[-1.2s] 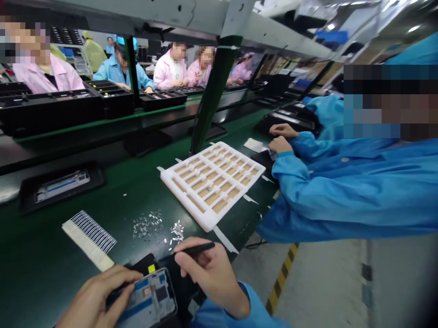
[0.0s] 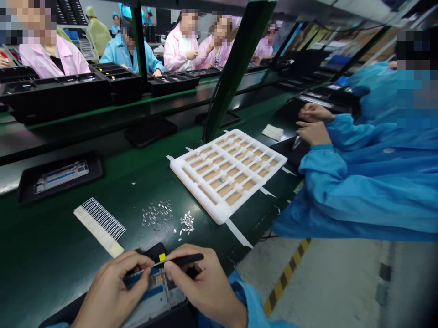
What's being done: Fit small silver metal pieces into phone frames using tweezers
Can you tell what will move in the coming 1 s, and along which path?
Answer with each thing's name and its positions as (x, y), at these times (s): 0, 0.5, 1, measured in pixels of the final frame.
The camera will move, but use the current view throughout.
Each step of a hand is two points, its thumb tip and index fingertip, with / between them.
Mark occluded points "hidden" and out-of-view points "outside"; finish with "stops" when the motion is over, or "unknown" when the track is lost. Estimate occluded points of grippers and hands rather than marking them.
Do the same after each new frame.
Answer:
black tweezers: (179, 261) (180, 273) (179, 280)
left hand: (149, 266)/(154, 272) (152, 266)/(155, 269) (145, 276)/(152, 258)
right hand: (165, 263)/(162, 267) (168, 274)/(161, 269) (166, 278)/(158, 275)

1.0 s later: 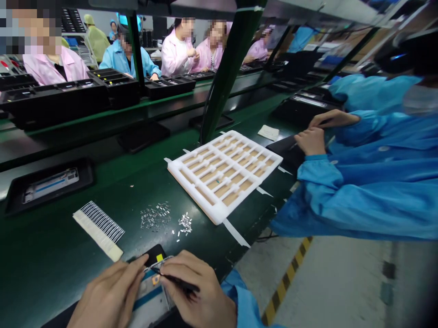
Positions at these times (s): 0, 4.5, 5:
black tweezers: (177, 281) (216, 257) (212, 252)
silver phone frame with blue strips: (146, 295) hidden (110, 142)
right hand: (163, 279)/(156, 276) (241, 246)/(206, 249) unknown

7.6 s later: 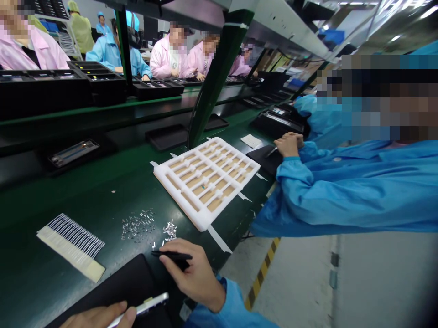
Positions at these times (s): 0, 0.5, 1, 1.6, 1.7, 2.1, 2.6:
black tweezers: (172, 256) (178, 248) (182, 271) (157, 283) (158, 282) (159, 282) (161, 292)
right hand: (164, 256)/(158, 254) (167, 248)/(164, 247) (167, 277)/(161, 277) (143, 294)/(138, 295) (143, 293)/(139, 294) (144, 289)/(139, 289) (147, 298)/(136, 296)

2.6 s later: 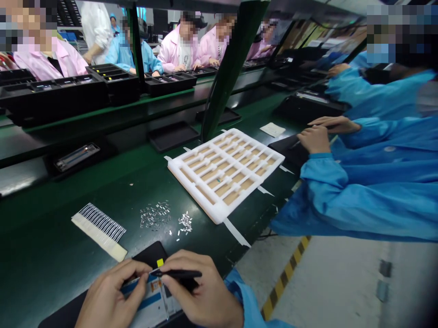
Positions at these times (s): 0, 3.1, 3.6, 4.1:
black tweezers: (178, 273) hidden (194, 293) (211, 246)
silver phone frame with blue strips: (149, 300) (157, 302) (159, 300) hidden
right hand: (166, 277)/(156, 274) (170, 278)/(165, 272) (185, 279)/(171, 265) (227, 240)/(198, 239)

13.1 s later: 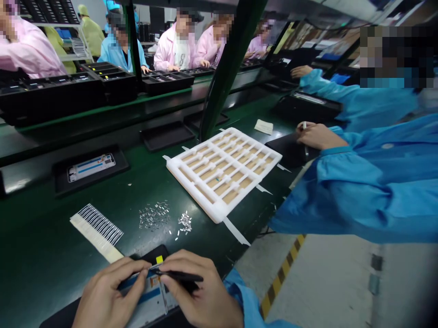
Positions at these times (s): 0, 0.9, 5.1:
black tweezers: (179, 275) (179, 290) (238, 251)
silver phone frame with blue strips: (145, 297) (144, 297) (147, 143)
left hand: (147, 273)/(152, 263) (140, 278)/(148, 253) (159, 188)/(157, 185)
right hand: (165, 278)/(154, 272) (164, 283)/(154, 277) (249, 234)/(212, 244)

